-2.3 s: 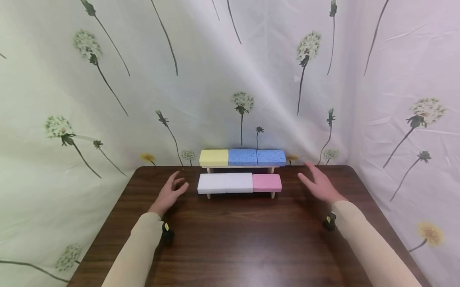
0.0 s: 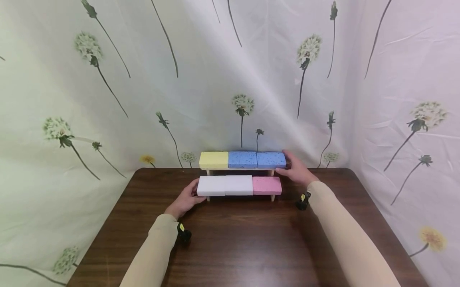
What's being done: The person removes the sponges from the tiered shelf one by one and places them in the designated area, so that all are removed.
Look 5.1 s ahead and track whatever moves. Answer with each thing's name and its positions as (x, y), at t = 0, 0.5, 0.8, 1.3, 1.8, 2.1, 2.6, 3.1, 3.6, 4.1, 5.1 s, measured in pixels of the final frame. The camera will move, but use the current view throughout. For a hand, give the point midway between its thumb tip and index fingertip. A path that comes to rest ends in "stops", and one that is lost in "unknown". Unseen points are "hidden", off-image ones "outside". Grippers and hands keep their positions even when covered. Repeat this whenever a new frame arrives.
blue sponge: (272, 159) (271, 159) (272, 159) (273, 160) (279, 161) (280, 162) (282, 163) (289, 164) (298, 166) (301, 175) (295, 187)
right hand: (269, 159) (270, 159) (270, 159) (271, 159) (278, 160) (279, 162) (281, 162) (289, 164) (299, 166) (302, 176) (295, 186)

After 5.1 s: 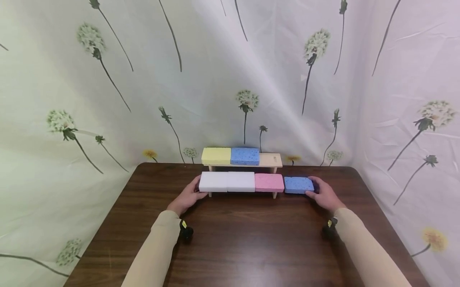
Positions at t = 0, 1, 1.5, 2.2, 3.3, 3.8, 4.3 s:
right hand: (298, 184) (296, 185) (296, 183) (286, 167) (261, 162) (256, 160) (249, 157)

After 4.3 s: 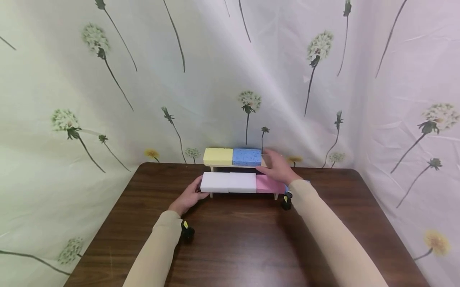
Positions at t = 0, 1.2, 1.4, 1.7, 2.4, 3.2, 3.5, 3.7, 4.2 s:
blue sponge: (247, 157) (247, 157) (248, 157) (249, 157) (254, 157) (260, 159) (262, 160) (265, 160) (271, 161)
right hand: (251, 157) (248, 157) (248, 156) (249, 156) (254, 157) (260, 159) (262, 160) (265, 160) (271, 162)

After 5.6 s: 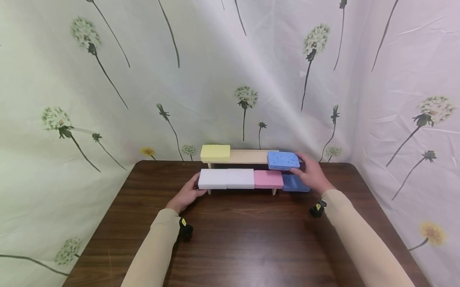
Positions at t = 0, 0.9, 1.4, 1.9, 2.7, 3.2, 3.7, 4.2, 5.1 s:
blue sponge: (283, 160) (294, 161) (301, 165) (307, 169) (317, 174) (322, 178) (325, 180) stops
right hand: (284, 161) (295, 162) (303, 166) (309, 169) (318, 175) (323, 178) (326, 180) (326, 184) (326, 184)

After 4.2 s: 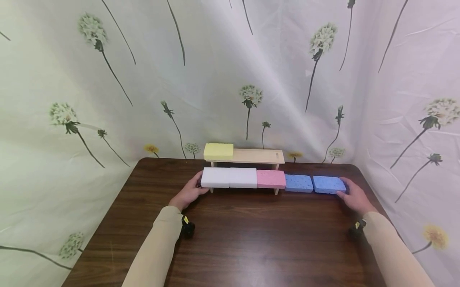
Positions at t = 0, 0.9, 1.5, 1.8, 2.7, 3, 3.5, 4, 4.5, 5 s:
right hand: (329, 184) (329, 185) (328, 185) (326, 182) (299, 166) (281, 161) (261, 160) (253, 156) (241, 154) (233, 154)

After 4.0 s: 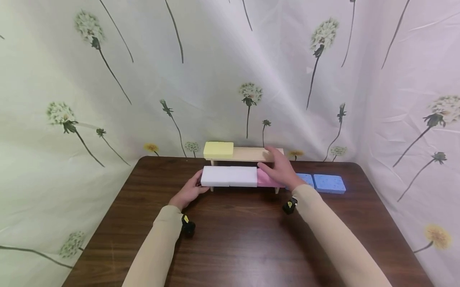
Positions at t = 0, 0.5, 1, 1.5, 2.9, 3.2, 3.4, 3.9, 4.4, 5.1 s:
yellow sponge: (218, 150) (218, 150) (218, 150) (218, 150) (218, 150) (218, 150) (219, 150) (221, 151) (222, 153) (232, 159)
right hand: (253, 155) (241, 152) (233, 153) (226, 151) (219, 150) (220, 150) (221, 150) (222, 151) (224, 153) (234, 159)

